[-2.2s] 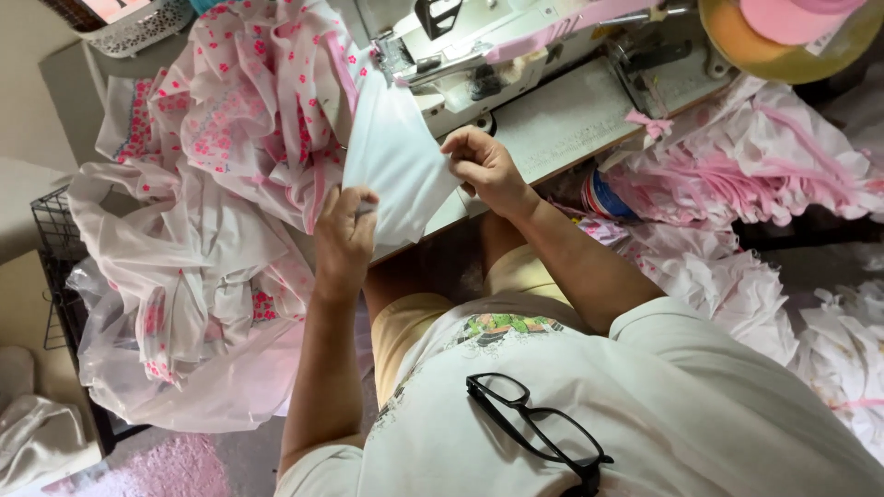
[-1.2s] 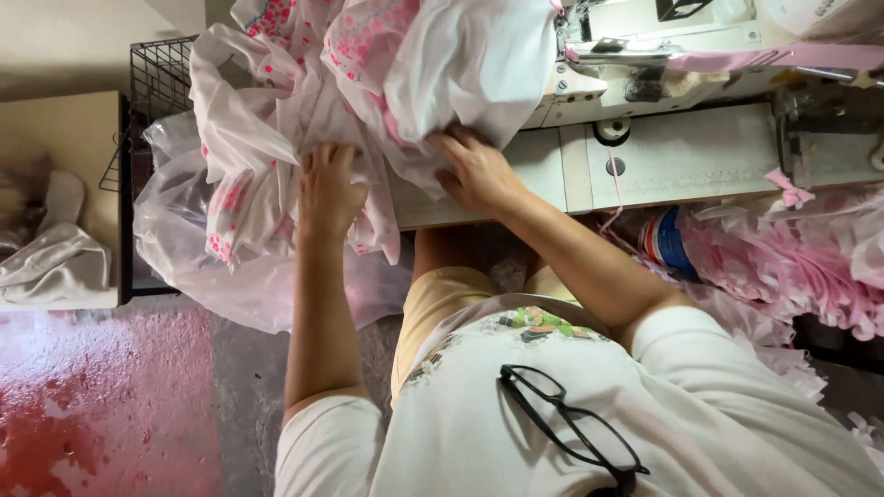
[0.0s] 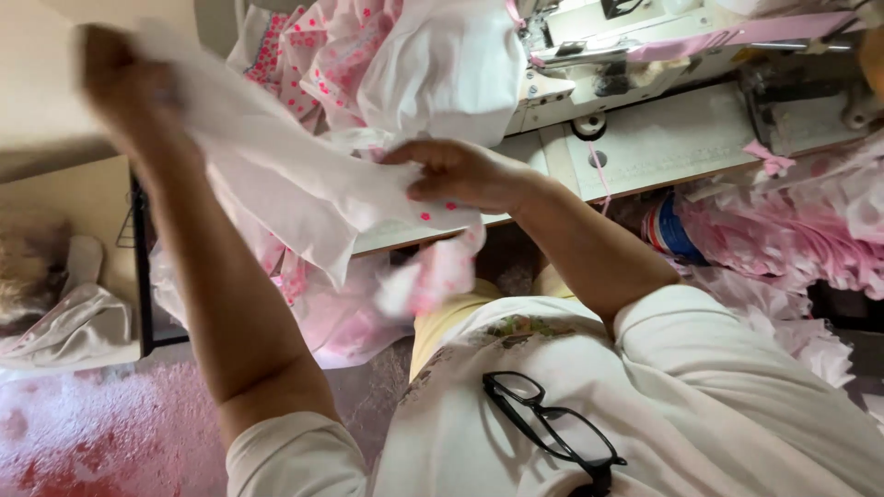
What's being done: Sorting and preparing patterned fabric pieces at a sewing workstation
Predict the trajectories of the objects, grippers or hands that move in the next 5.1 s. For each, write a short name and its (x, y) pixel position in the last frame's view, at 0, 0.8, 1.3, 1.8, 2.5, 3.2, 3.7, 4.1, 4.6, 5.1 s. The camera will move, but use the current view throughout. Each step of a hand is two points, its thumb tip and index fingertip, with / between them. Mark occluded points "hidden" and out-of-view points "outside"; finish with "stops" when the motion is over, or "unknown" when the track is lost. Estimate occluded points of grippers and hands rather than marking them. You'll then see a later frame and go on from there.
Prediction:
white fabric piece with pink flowers: (311, 193) (405, 193) (528, 165) (536, 157) (529, 114) (528, 97) (518, 143) (513, 125) (493, 87) (482, 29)
left hand: (171, 89)/(143, 78) (341, 129)/(314, 107) (506, 99)/(518, 92) (515, 116)/(528, 82) (489, 169)/(495, 133) (477, 69)/(467, 33) (475, 215)/(483, 215) (466, 202)/(478, 186) (470, 68)/(460, 62) (473, 74)/(491, 45)
right hand: (406, 194)/(379, 166) (454, 219)/(448, 216) (547, 191)/(547, 198) (565, 182)/(564, 192) (558, 154)/(554, 166) (533, 112)/(538, 130) (671, 145)/(663, 140) (535, 133)/(530, 146) (545, 141)/(540, 153) (537, 127)/(539, 97)

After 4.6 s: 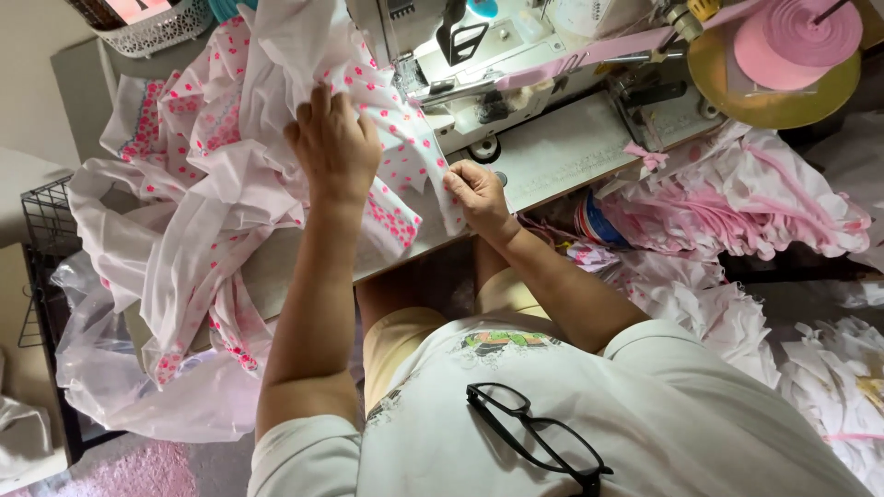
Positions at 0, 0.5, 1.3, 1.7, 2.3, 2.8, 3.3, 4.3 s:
white fabric piece with pink flowers: (373, 138) (342, 90) (305, 119) (448, 178) (300, 208) (393, 175) (417, 175) (423, 156)
left hand: (358, 116)/(347, 111) (362, 121)/(374, 92) (262, 149)/(295, 110) (405, 266)/(398, 257) (348, 269)/(343, 289) (389, 142)/(390, 128) (401, 118)/(396, 106) (411, 178)/(423, 156)
right hand: (446, 173)/(445, 184) (435, 162)/(430, 134) (434, 163)/(422, 142) (533, 182)/(537, 188) (371, 224)/(369, 208) (438, 198)/(437, 200) (489, 176)/(482, 183) (483, 179)/(483, 188)

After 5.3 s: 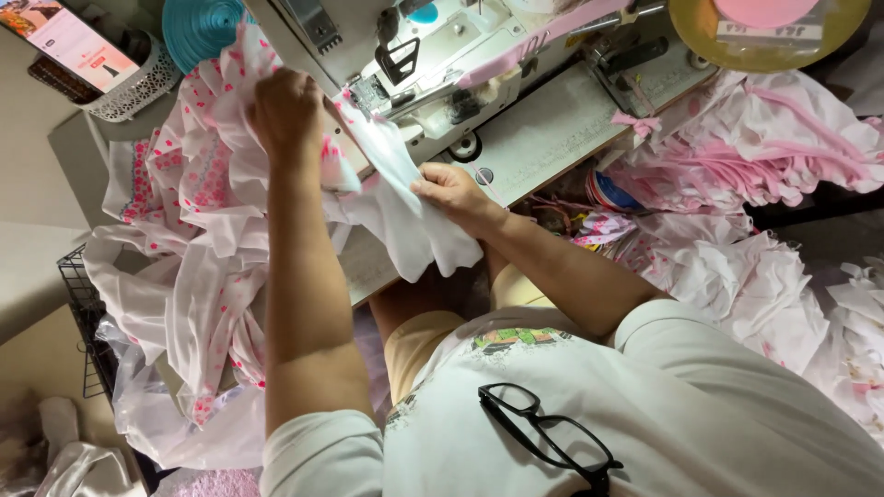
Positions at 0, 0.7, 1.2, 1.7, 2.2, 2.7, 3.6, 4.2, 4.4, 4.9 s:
white fabric piece with pink flowers: (373, 159) (372, 181) (356, 179) (299, 152) (263, 188) (246, 145) stops
white fabric piece with pink flowers: (210, 304) (210, 304) (210, 304) (210, 304) (174, 315) (206, 251) (390, 227) (414, 213) (423, 209) (397, 183)
left hand: (300, 80)/(307, 101) (359, 251)/(360, 250) (377, 249)/(373, 221) (296, 152)/(281, 147) (207, 230)/(203, 228) (191, 236)/(175, 240) (329, 156)/(335, 142) (378, 158)/(375, 129) (392, 157)/(375, 120) (376, 209)/(372, 182)
right hand: (411, 183)/(428, 192) (430, 145)/(425, 145) (427, 169)/(413, 145) (392, 136)/(379, 127) (351, 229)/(325, 203) (290, 239)/(278, 196) (435, 202)/(437, 205) (445, 187)/(447, 193) (449, 179)/(450, 187) (444, 187)/(443, 196)

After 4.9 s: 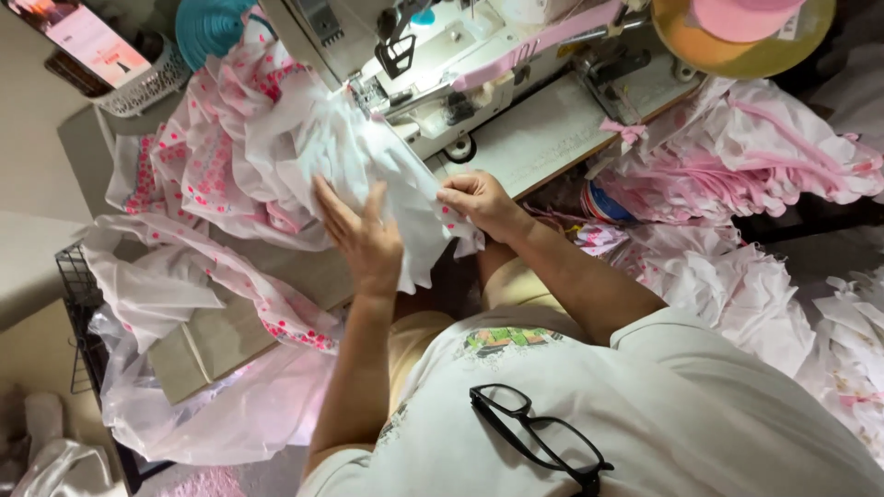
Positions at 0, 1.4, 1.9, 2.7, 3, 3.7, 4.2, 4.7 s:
white fabric piece with pink flowers: (394, 186) (390, 165) (411, 190) (374, 188) (356, 166) (304, 126) (283, 99) (378, 194)
left hand: (373, 213)/(371, 187) (396, 227)/(408, 215) (393, 246)/(410, 246) (343, 215)/(346, 198) (320, 143)/(311, 125) (339, 131)/(332, 101) (292, 101)/(285, 81) (368, 235)/(365, 221)
right hand: (438, 193)/(437, 202) (437, 192)/(410, 160) (489, 191)/(474, 194) (417, 183)/(423, 194) (416, 181)/(417, 193) (394, 157)/(382, 142) (389, 156)/(378, 130) (439, 229)/(442, 230)

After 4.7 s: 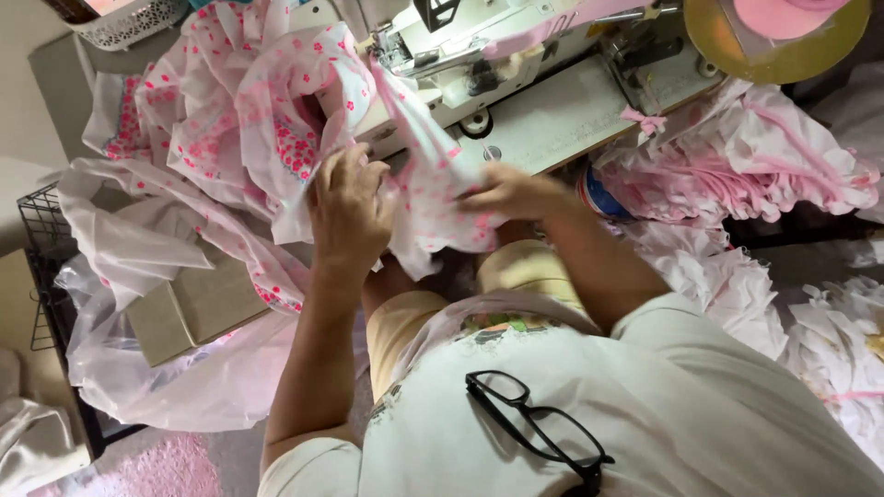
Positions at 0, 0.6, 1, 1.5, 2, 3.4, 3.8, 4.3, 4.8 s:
white fabric piece with pink flowers: (394, 159) (314, 203) (354, 163) (379, 159) (390, 134) (364, 127) (337, 103) (345, 125) (341, 126)
left hand: (384, 200)/(383, 185) (391, 238)/(389, 231) (385, 134)/(386, 123) (411, 111)/(391, 78) (408, 132)/(382, 92) (349, 167)/(358, 158) (305, 106)/(308, 93) (320, 115)/(321, 98) (341, 76)/(340, 55)
right hand: (461, 201)/(462, 203) (330, 160)/(325, 162) (407, 175)/(415, 179) (471, 149)/(476, 165) (465, 157)/(464, 163) (437, 135)/(425, 111) (411, 98)/(401, 93) (537, 152)/(533, 153) (632, 87)/(630, 95)

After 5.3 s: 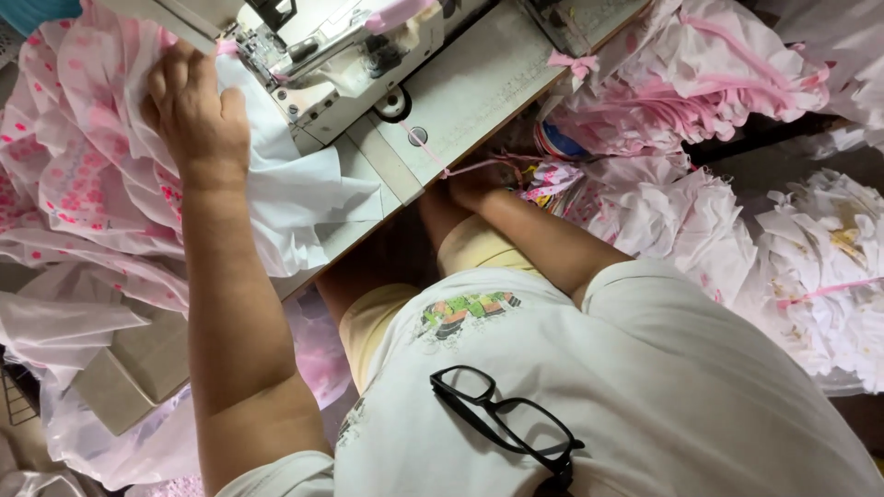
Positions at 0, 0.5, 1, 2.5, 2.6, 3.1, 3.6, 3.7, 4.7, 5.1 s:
white fabric piece with pink flowers: (235, 152) (231, 149) (232, 142) (205, 173) (205, 173) (209, 158) (193, 146) (189, 145) (206, 153) (212, 175)
small black thread snips: hidden hidden hidden hidden (411, 218) (397, 155) (243, 59) (247, 49) (247, 58) (300, 135)
left hand: (229, 95)/(209, 62) (228, 90)/(155, 23) (235, 80)/(171, 18) (422, 220)/(410, 225) (388, 211)/(384, 209) (212, 132)/(217, 119) (227, 136)/(223, 107) (226, 139)/(225, 104) (239, 152)/(232, 147) (291, 200)/(299, 201)
right hand: (446, 173)/(446, 157) (491, 150)/(493, 147) (581, 197)/(584, 201) (431, 243)/(392, 199) (430, 230)/(395, 192) (392, 169)/(377, 135) (258, 104)/(271, 95) (276, 105)/(258, 77) (267, 113)/(262, 87) (302, 129)/(309, 132)

